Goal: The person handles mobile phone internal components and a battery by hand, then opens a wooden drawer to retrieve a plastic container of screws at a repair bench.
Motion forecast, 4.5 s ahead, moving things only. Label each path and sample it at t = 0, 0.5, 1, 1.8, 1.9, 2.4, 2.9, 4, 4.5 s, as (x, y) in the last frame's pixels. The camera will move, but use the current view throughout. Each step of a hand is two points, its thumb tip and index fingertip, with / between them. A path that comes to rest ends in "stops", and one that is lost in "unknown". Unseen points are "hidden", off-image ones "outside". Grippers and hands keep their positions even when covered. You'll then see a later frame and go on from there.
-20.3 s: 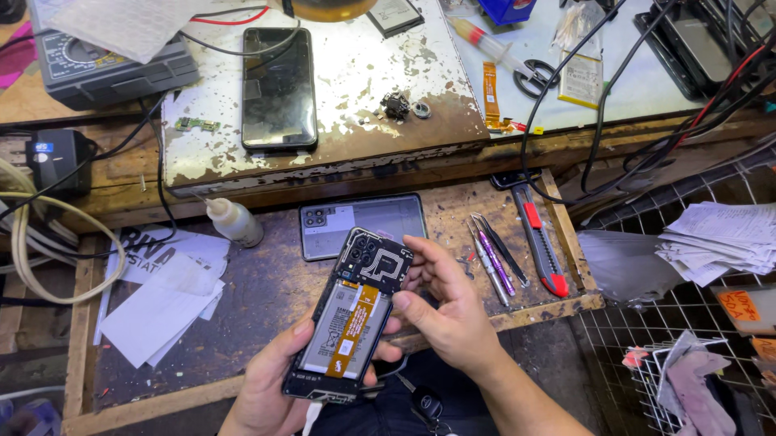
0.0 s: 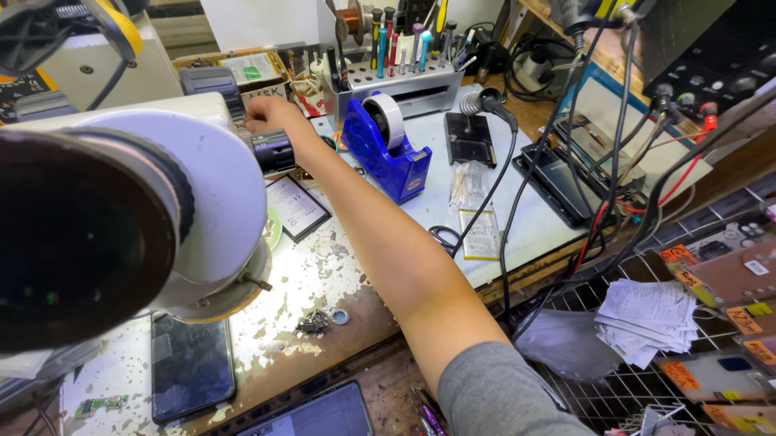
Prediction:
small thin phone component: hidden (292, 182) (284, 309) outside outside outside hidden hidden hidden
right hand: (251, 129)/(252, 127) (319, 193)/(312, 180) outside outside outside outside outside outside outside

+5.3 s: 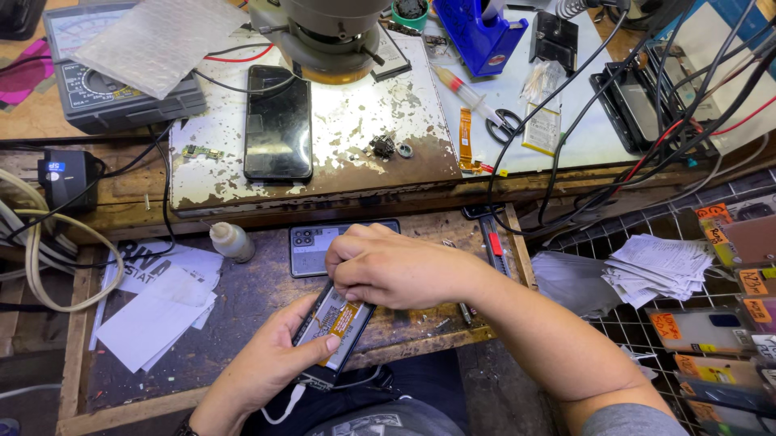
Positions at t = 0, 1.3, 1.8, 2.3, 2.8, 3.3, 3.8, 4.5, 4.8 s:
opened black smartphone with exposed battery: (336, 322) (339, 317) (337, 318) (334, 320) (334, 321) (335, 316) (327, 315) (345, 293) (354, 286)
white charging cable: (286, 411) (285, 409) (278, 413) (277, 417) (278, 421) (284, 416) (285, 416) (267, 406) (258, 402)
left hand: (337, 340)/(343, 300) (330, 312)/(343, 318) (331, 311)/(336, 324) (331, 314)/(332, 328) (332, 315)/(328, 328) (328, 313)/(339, 316) (323, 310)/(339, 306) (342, 331)/(334, 312) (354, 329)/(339, 293)
right hand: (348, 306)/(347, 296) (349, 289)/(352, 243) (343, 292)/(346, 248) (337, 291)/(339, 256) (337, 294)/(339, 258) (346, 286)/(353, 238) (345, 299)/(350, 264) (352, 317)/(363, 259) (374, 308)/(367, 246)

